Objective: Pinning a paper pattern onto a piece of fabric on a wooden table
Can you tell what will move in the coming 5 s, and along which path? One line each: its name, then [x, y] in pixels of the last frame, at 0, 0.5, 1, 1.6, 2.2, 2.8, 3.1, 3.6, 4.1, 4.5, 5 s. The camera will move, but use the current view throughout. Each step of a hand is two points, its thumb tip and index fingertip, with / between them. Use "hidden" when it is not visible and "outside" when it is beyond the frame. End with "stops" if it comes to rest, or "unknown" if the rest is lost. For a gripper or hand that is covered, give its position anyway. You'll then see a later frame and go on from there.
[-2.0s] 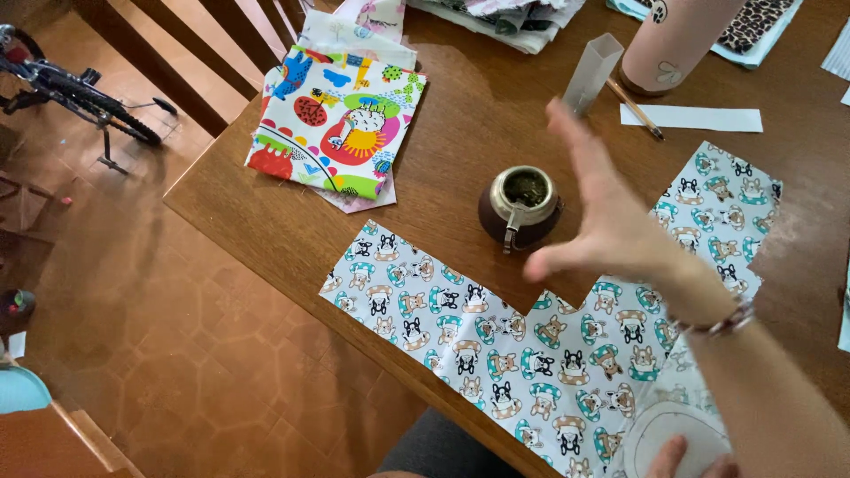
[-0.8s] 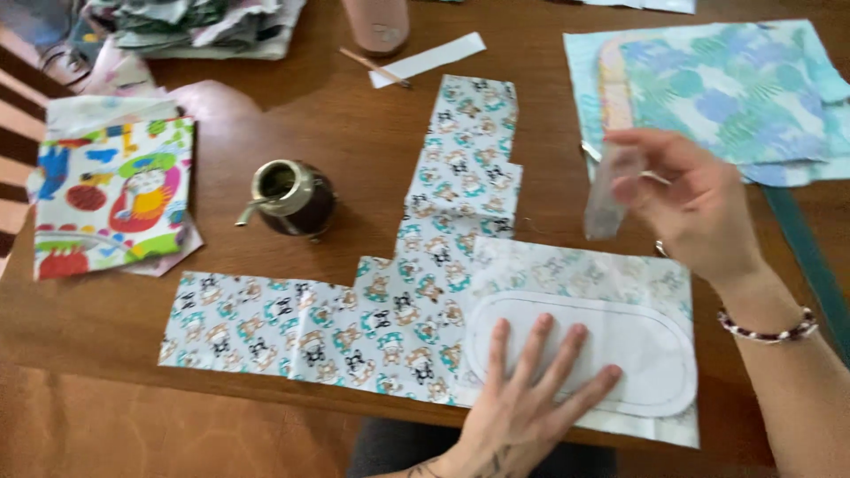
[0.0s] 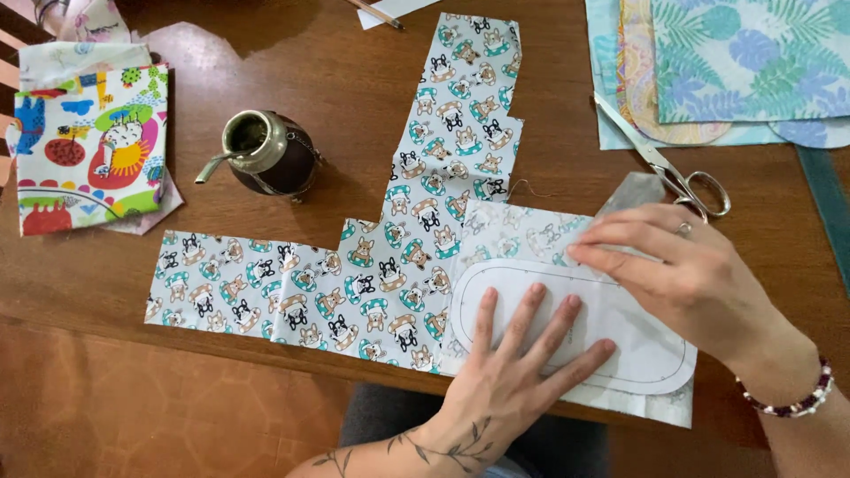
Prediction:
translucent plastic pin container: [622, 206] [628, 207] [637, 207] [640, 211] [631, 220] [629, 232] [643, 219] [580, 113] [320, 74] [327, 92] [327, 92]
right hand: [601, 254]/[573, 248] [602, 245]/[583, 241] [607, 237]/[591, 234] [621, 234]/[596, 231] [632, 237]/[600, 254] [631, 240]/[585, 261] [653, 234]/[607, 253] [565, 137]/[591, 61] [302, 90]/[295, 39] [418, 142]/[414, 112] [594, 264]/[590, 237]

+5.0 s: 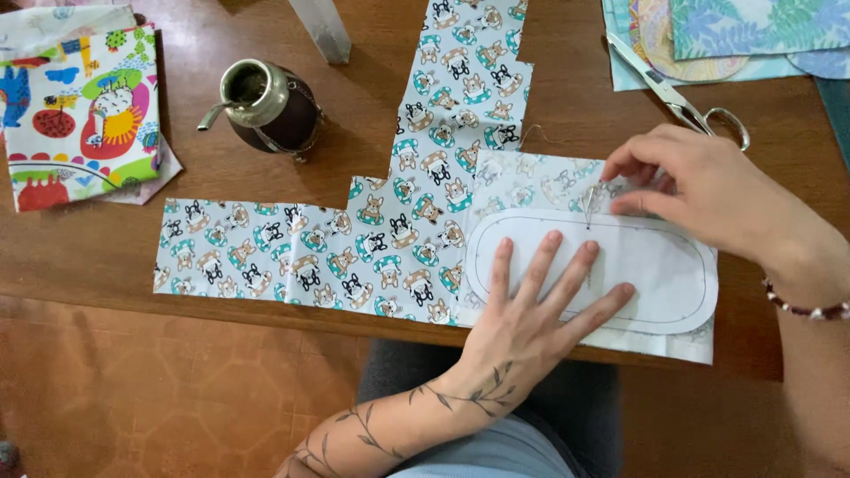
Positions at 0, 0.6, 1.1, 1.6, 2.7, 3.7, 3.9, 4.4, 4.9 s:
red-headed sewing pin: hidden hidden hidden [598, 194] [671, 217] hidden hidden hidden [662, 265]
right hand: [613, 208]/[608, 181] [602, 200]/[594, 177] [607, 196]/[612, 202] [612, 196]/[609, 192] [680, 216]/[674, 206] [631, 271]/[631, 268] [634, 269]/[633, 267] [683, 266]/[685, 272] [675, 264]/[670, 264]

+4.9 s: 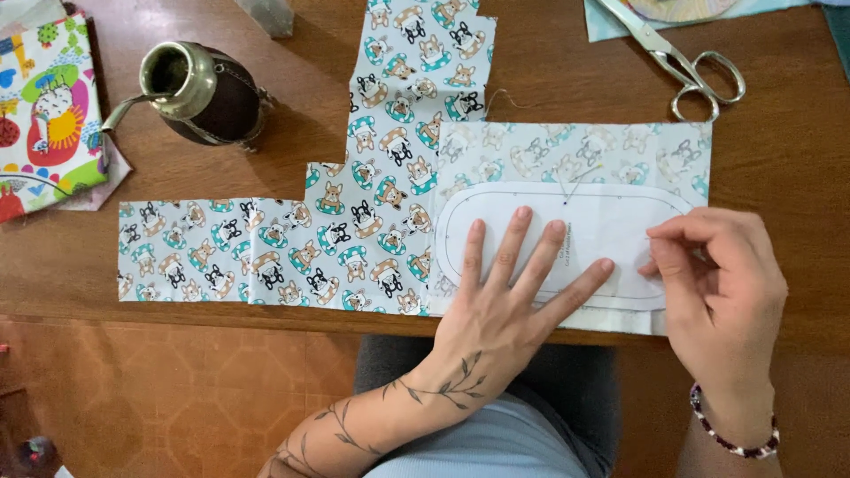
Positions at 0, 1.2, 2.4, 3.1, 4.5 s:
red-headed sewing pin: [649, 236] [710, 288] hidden [668, 288] hidden
left hand: [558, 302]/[607, 265] [647, 278]/[624, 261] [629, 279]/[681, 252] [627, 277]/[670, 254] [605, 291]/[672, 263]
right hand: [664, 234]/[658, 235] [725, 284]/[731, 284] [677, 294]/[686, 301] [674, 287]/[685, 295] [699, 268]/[715, 280]

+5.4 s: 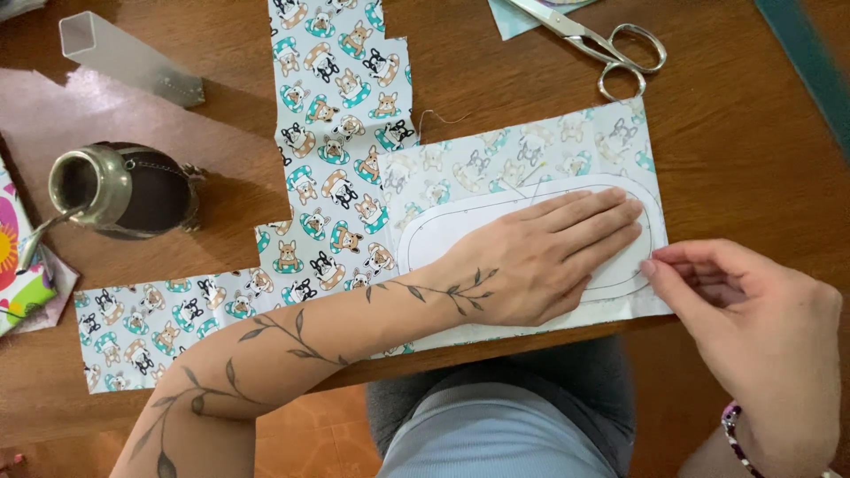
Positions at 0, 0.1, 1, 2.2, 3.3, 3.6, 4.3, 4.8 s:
red-headed sewing pin: [647, 262] [651, 263] [646, 256] [643, 241] hidden hidden hidden hidden
black-headed sewing pin: [523, 210] [523, 210] [523, 210] [523, 210] [523, 210] [523, 210] [540, 224] [536, 233]
left hand: [595, 284]/[639, 229] [593, 285]/[638, 230] [587, 277]/[639, 227] [588, 272]/[631, 226] [535, 311]/[561, 259] [533, 351]/[494, 265] [523, 364]/[502, 274] [522, 368]/[477, 274]
right hand: [648, 266]/[660, 258] [650, 268]/[664, 259] [645, 257]/[657, 258] [648, 238]/[658, 242] [644, 259]/[640, 225] [638, 246]/[637, 220] [564, 219]/[561, 215] [553, 230]/[545, 220]

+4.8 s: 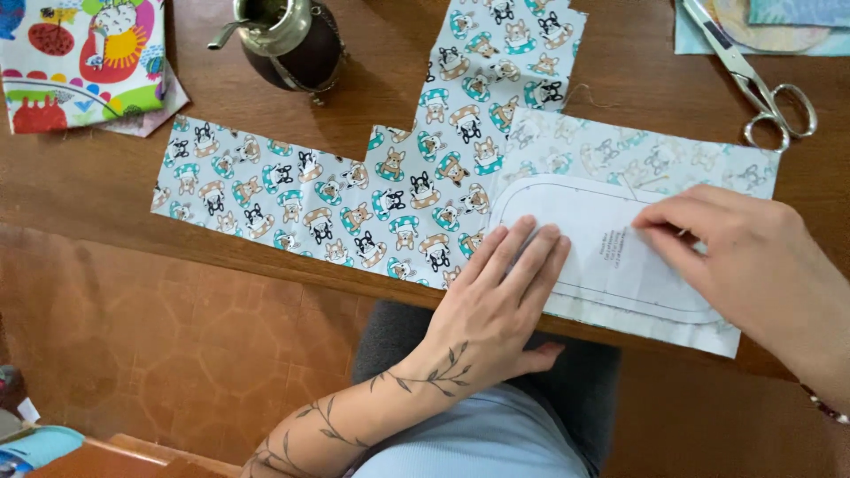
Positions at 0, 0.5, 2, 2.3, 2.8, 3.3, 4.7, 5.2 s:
dog-print fabric: [460, 183] [460, 183] [460, 183] [460, 183] [460, 183] [461, 177] [468, 188] [477, 185]
white oval paper pattern: [616, 250] [616, 250] [616, 250] [616, 250] [616, 250] [619, 234] [626, 249] [648, 241]
black-headed sewing pin: [634, 227] [508, 204] [516, 198] [516, 197] [514, 203] [511, 207] [516, 221] [527, 219]
left hand: [558, 349]/[566, 242] [564, 351]/[565, 235] [557, 303]/[504, 234] [556, 302]/[504, 233] [551, 305]/[506, 234] [557, 299]/[506, 229] [544, 302]/[507, 242] [562, 306]/[516, 236]
right hand: [645, 234]/[640, 223] [518, 196]/[512, 202] [533, 178]/[525, 186] [539, 172]/[522, 186] [527, 181]/[517, 191] [516, 190]/[514, 198] [524, 195]/[554, 185] [522, 195]/[558, 190]

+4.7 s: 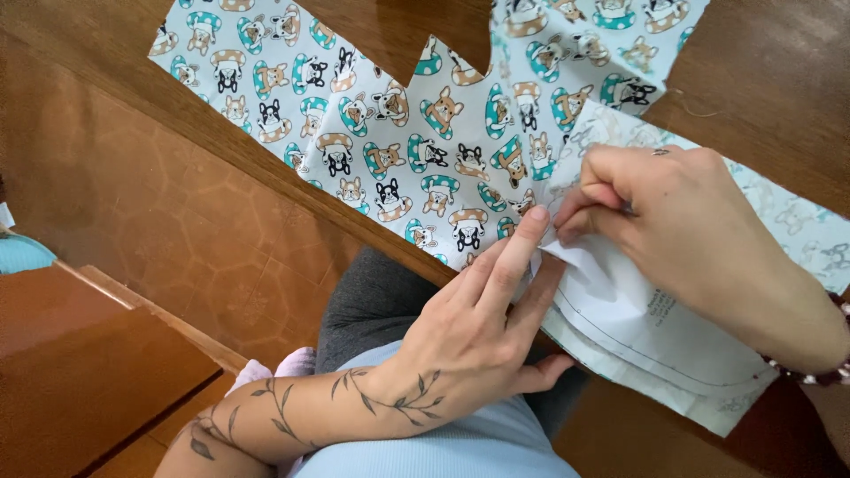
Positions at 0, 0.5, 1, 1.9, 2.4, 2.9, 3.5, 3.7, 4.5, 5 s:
dog-print fabric: [521, 179] [534, 180] [526, 177] [525, 177] [527, 162] [540, 185] stops
white oval paper pattern: [660, 299] [689, 303] [685, 289] [696, 279] [667, 284] [682, 309] [682, 309] [682, 309] [682, 309] [669, 302]
black-headed sewing pin: [554, 231] [569, 233] [569, 222] [563, 224] [570, 225] stops
yellow-headed sewing pin: hidden hidden hidden hidden hidden hidden [760, 244] [780, 243] [720, 279] [694, 262]
left hand: [566, 340]/[550, 262] [585, 352]/[567, 263] [581, 359]/[566, 257] [578, 360]/[568, 255] [566, 353]/[560, 255] [678, 394]/[647, 261] [690, 380]/[750, 306] [690, 381]/[751, 300] [682, 379]/[732, 286] [689, 393]/[687, 259]
right hand: [583, 210]/[630, 216] [583, 211]/[634, 224] [591, 210]/[583, 220] [578, 232]/[574, 220] [631, 193]/[630, 188] [774, 259]/[794, 225] [763, 234]/[775, 235] [785, 239]/[787, 239] [723, 290]/[726, 288] [699, 273]/[701, 269]

